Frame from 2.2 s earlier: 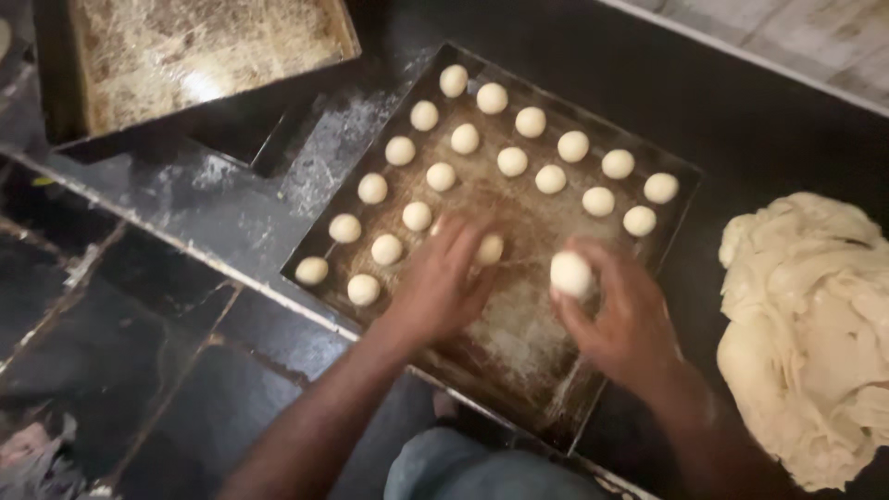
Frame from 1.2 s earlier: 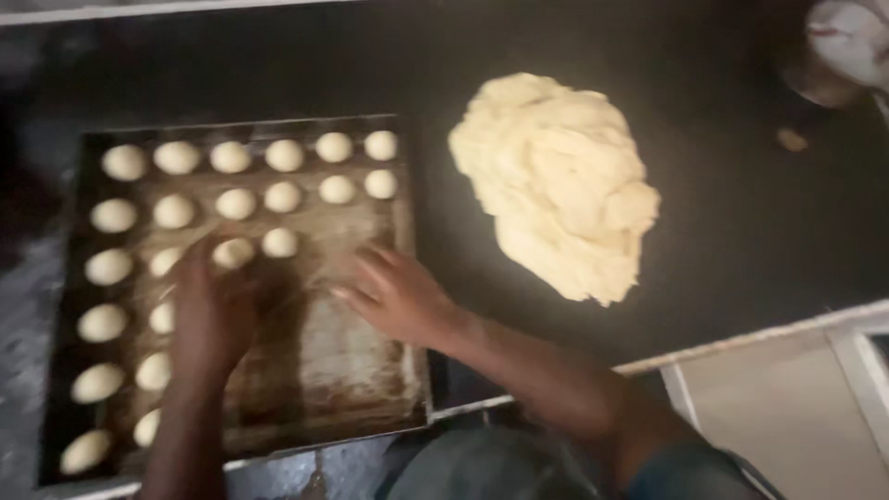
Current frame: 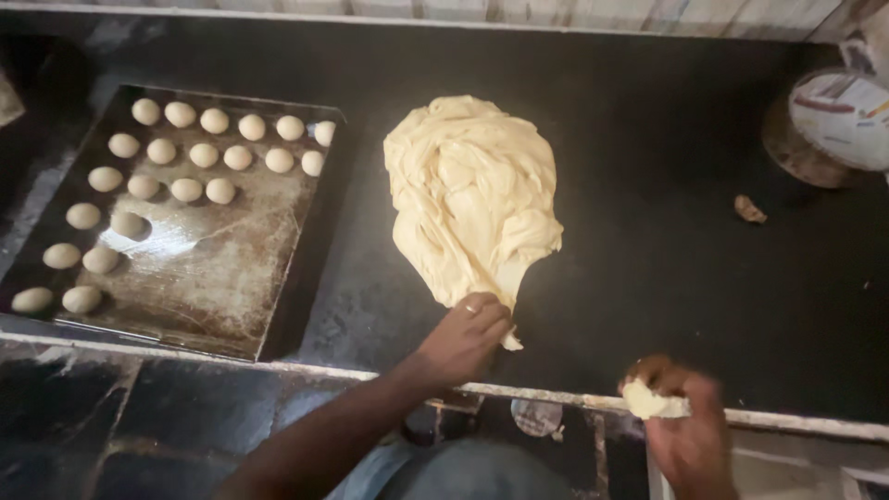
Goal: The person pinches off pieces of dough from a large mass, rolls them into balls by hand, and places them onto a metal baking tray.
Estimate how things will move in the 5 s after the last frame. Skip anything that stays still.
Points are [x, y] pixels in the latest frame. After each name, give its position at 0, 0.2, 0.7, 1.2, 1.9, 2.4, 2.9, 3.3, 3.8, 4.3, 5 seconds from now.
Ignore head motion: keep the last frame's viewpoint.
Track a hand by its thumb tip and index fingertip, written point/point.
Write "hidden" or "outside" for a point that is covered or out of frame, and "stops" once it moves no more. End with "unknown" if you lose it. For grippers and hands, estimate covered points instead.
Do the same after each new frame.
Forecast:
small dough ball: hidden [483, 312] [499, 328] [350, 308] [395, 308] [397, 333] [386, 335] [371, 299] [371, 304] [371, 304] [400, 291]
small dough ball: [650, 401] [520, 332] [491, 247] [569, 343] [530, 315] [534, 341] [549, 361] [543, 324] [483, 368] [590, 332] [583, 342]
left hand: [493, 347]/[510, 324] [520, 341]/[506, 328] [508, 344]/[519, 343] [379, 305]/[374, 282] [433, 319]/[411, 300] [427, 340]/[418, 324] [411, 342]/[407, 328] [413, 291]/[392, 281] [486, 359]/[485, 367] [357, 293]/[345, 286] [431, 289]/[425, 273]
right hand: [663, 427]/[669, 383] [509, 375]/[519, 333] [478, 245]/[477, 234] [564, 335]/[577, 324] [504, 313]/[521, 311] [514, 339]/[522, 335] [528, 360]/[533, 353] [521, 316]/[536, 314] [466, 374]/[470, 345] [573, 336]/[583, 327] [563, 337]/[577, 332]

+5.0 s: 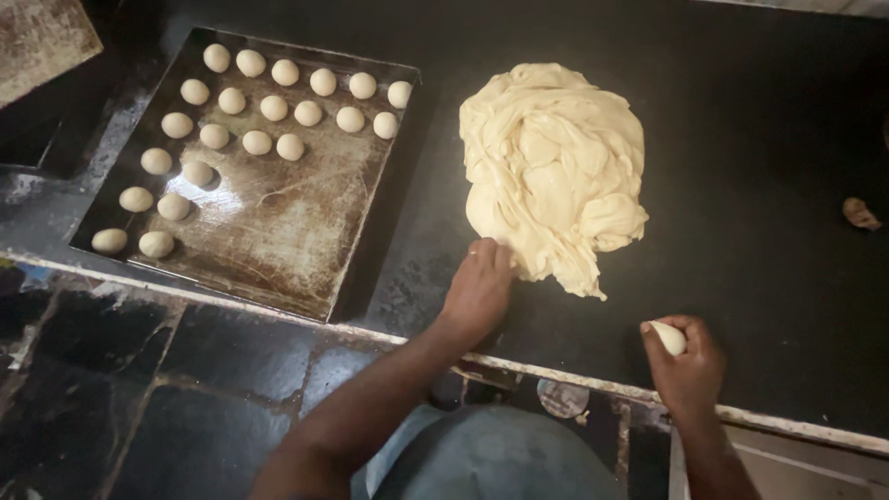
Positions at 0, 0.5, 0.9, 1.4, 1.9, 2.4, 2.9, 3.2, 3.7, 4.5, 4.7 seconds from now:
small dough ball: [486, 269] [426, 301] [478, 311] [459, 322] [449, 329] [435, 320] [468, 309] [454, 309] [491, 278] [429, 303] [441, 270]
small dough ball: [668, 337] [665, 357] [619, 338] [618, 346] [640, 365] [667, 350] [655, 326] [646, 324] [643, 329] [634, 319] [646, 287]
left hand: [515, 270]/[510, 252] [467, 305]/[449, 297] [509, 320]/[504, 304] [484, 335]/[488, 319] [467, 344]/[475, 326] [463, 337]/[465, 322] [483, 318]/[473, 294] [402, 270]/[406, 266] [517, 282]/[515, 263] [465, 318]/[460, 295] [480, 286]/[462, 266]
right hand: [645, 330]/[661, 326] [637, 357]/[656, 348] [584, 329]/[603, 336] [589, 340]/[598, 340] [618, 352]/[627, 348] [649, 341]/[660, 335] [711, 313]/[701, 308] [623, 335]/[645, 303] [623, 321]/[637, 312] [610, 303]/[619, 298] [627, 275]/[636, 280]

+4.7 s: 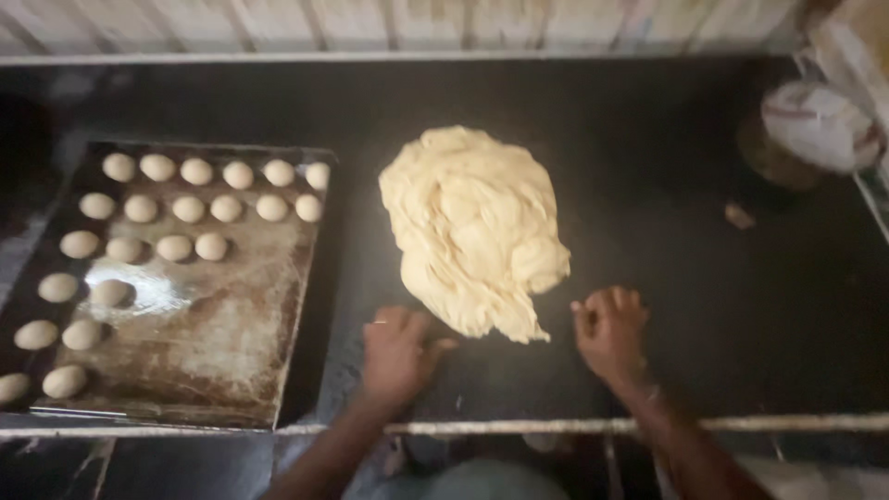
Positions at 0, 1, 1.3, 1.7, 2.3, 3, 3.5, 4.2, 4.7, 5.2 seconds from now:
small dough ball: [403, 342] [431, 348] [438, 381] [457, 405] [213, 315] [259, 228] [275, 245] stops
small dough ball: [600, 322] [585, 322] [616, 363] [591, 362] [337, 318] [290, 226] [313, 243] stops
small dough ball: hidden hidden hidden hidden hidden hidden hidden [534, 381] [614, 398] [450, 344]
small dough ball: hidden hidden hidden hidden hidden hidden hidden hidden [526, 341] [599, 276]
left hand: [444, 351]/[423, 334] [475, 354]/[452, 347] [462, 399]/[451, 363] [463, 421]/[471, 393] [221, 330]/[202, 296] [273, 243]/[275, 215] [327, 319]/[323, 300] [537, 400]/[538, 376] [601, 406]/[582, 393] [468, 356]/[459, 352]
right hand: [580, 314]/[590, 317] [564, 308]/[575, 311] [658, 346]/[648, 345] [577, 367]/[578, 351] [326, 335]/[311, 298] [275, 247]/[278, 233] [519, 331]/[556, 307] [558, 399]/[547, 392] [493, 343]/[498, 336] [594, 274]/[592, 257]

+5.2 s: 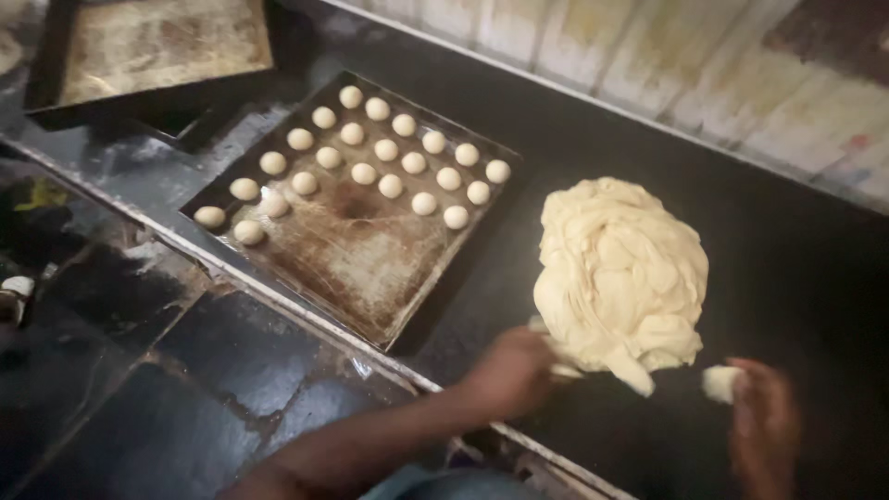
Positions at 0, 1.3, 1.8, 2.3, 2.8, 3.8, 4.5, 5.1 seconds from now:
small dough ball: [550, 364] [478, 341] [520, 393] [528, 455] [494, 367] [500, 341] [522, 367] [530, 459]
small dough ball: [722, 383] [697, 454] [659, 450] [600, 481] [698, 474] [727, 445] [671, 431] [696, 437]
left hand: [564, 384]/[555, 376] [512, 358]/[502, 331] [531, 392]/[542, 369] [549, 478]/[536, 480] [516, 381]/[503, 349] [529, 361]/[518, 330] [550, 386]/[543, 370] [560, 468]/[544, 478]
right hand: [720, 378]/[721, 362] [675, 433]/[692, 435] [668, 422]/[649, 409] [562, 481]/[569, 477] [673, 469]/[684, 465] [685, 420]/[703, 425] [641, 416]/[657, 417] [553, 458]/[561, 451]

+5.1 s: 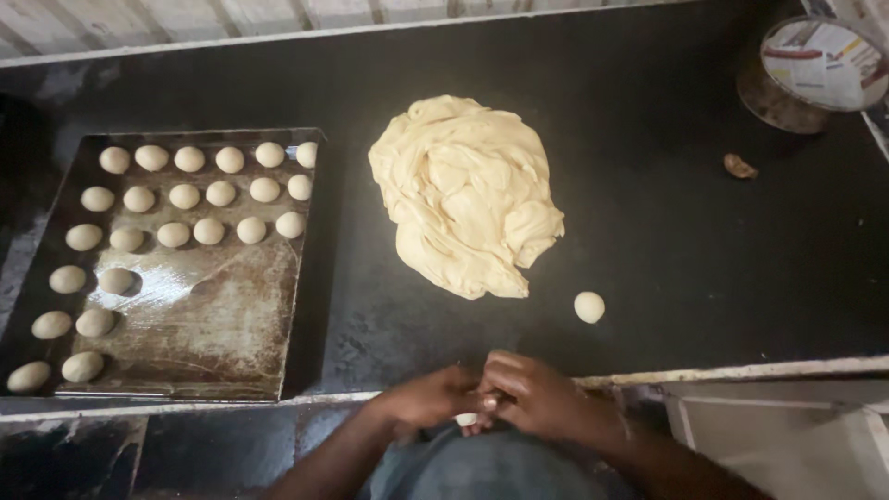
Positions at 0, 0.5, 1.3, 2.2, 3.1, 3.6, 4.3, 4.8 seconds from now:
small dough ball: [468, 417] [411, 341] [397, 349] [428, 347] [443, 366] [387, 327] [447, 330] [459, 313]
small dough ball: [589, 307] [593, 317] [599, 330] [591, 307] [480, 362] [600, 311] [559, 324] [575, 298]
left hand: [498, 406]/[492, 421] [431, 329]/[419, 337] [418, 352]/[402, 327] [445, 348]/[436, 334] [424, 379]/[431, 373] [414, 312]/[385, 301] [463, 335]/[456, 325] [484, 318]/[467, 308]
right hand: [485, 404]/[488, 394] [515, 313]/[526, 289] [579, 329]/[587, 316] [588, 302]/[599, 281] [461, 382]/[462, 371] [576, 313]/[592, 302] [540, 330]/[552, 325] [557, 291]/[566, 288]

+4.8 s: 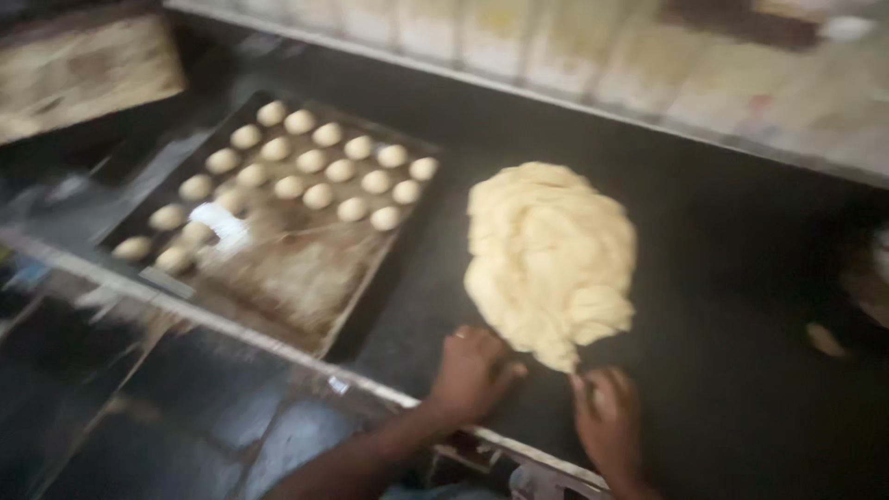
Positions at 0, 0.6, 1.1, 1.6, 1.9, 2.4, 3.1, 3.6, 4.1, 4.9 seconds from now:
small dough ball: [482, 362] [367, 334] [243, 246] [254, 242] [227, 246] stops
small dough ball: [597, 397] [516, 337] [257, 211] stops
small dough piece: hidden hidden hidden hidden hidden hidden [587, 406] [532, 446] [431, 366] [466, 330]
small dough piece: hidden hidden hidden hidden hidden hidden hidden [527, 348] [606, 443] [594, 369]
left hand: [510, 375]/[497, 359] [339, 345]/[343, 313] [226, 242]/[218, 213] [229, 243]/[216, 204] [190, 227]/[182, 220] [536, 415]/[566, 374] [584, 420]/[578, 400] [581, 469]/[595, 447] [434, 373]/[437, 358] [490, 348]/[477, 328]
right hand: [585, 382]/[594, 383] [492, 354]/[494, 324] [237, 218]/[227, 185] [329, 246]/[335, 223] [517, 334]/[526, 332] [536, 393]/[551, 373] [545, 418]/[563, 371] [522, 347]/[526, 336] [611, 418]/[615, 408] [571, 363]/[590, 376]

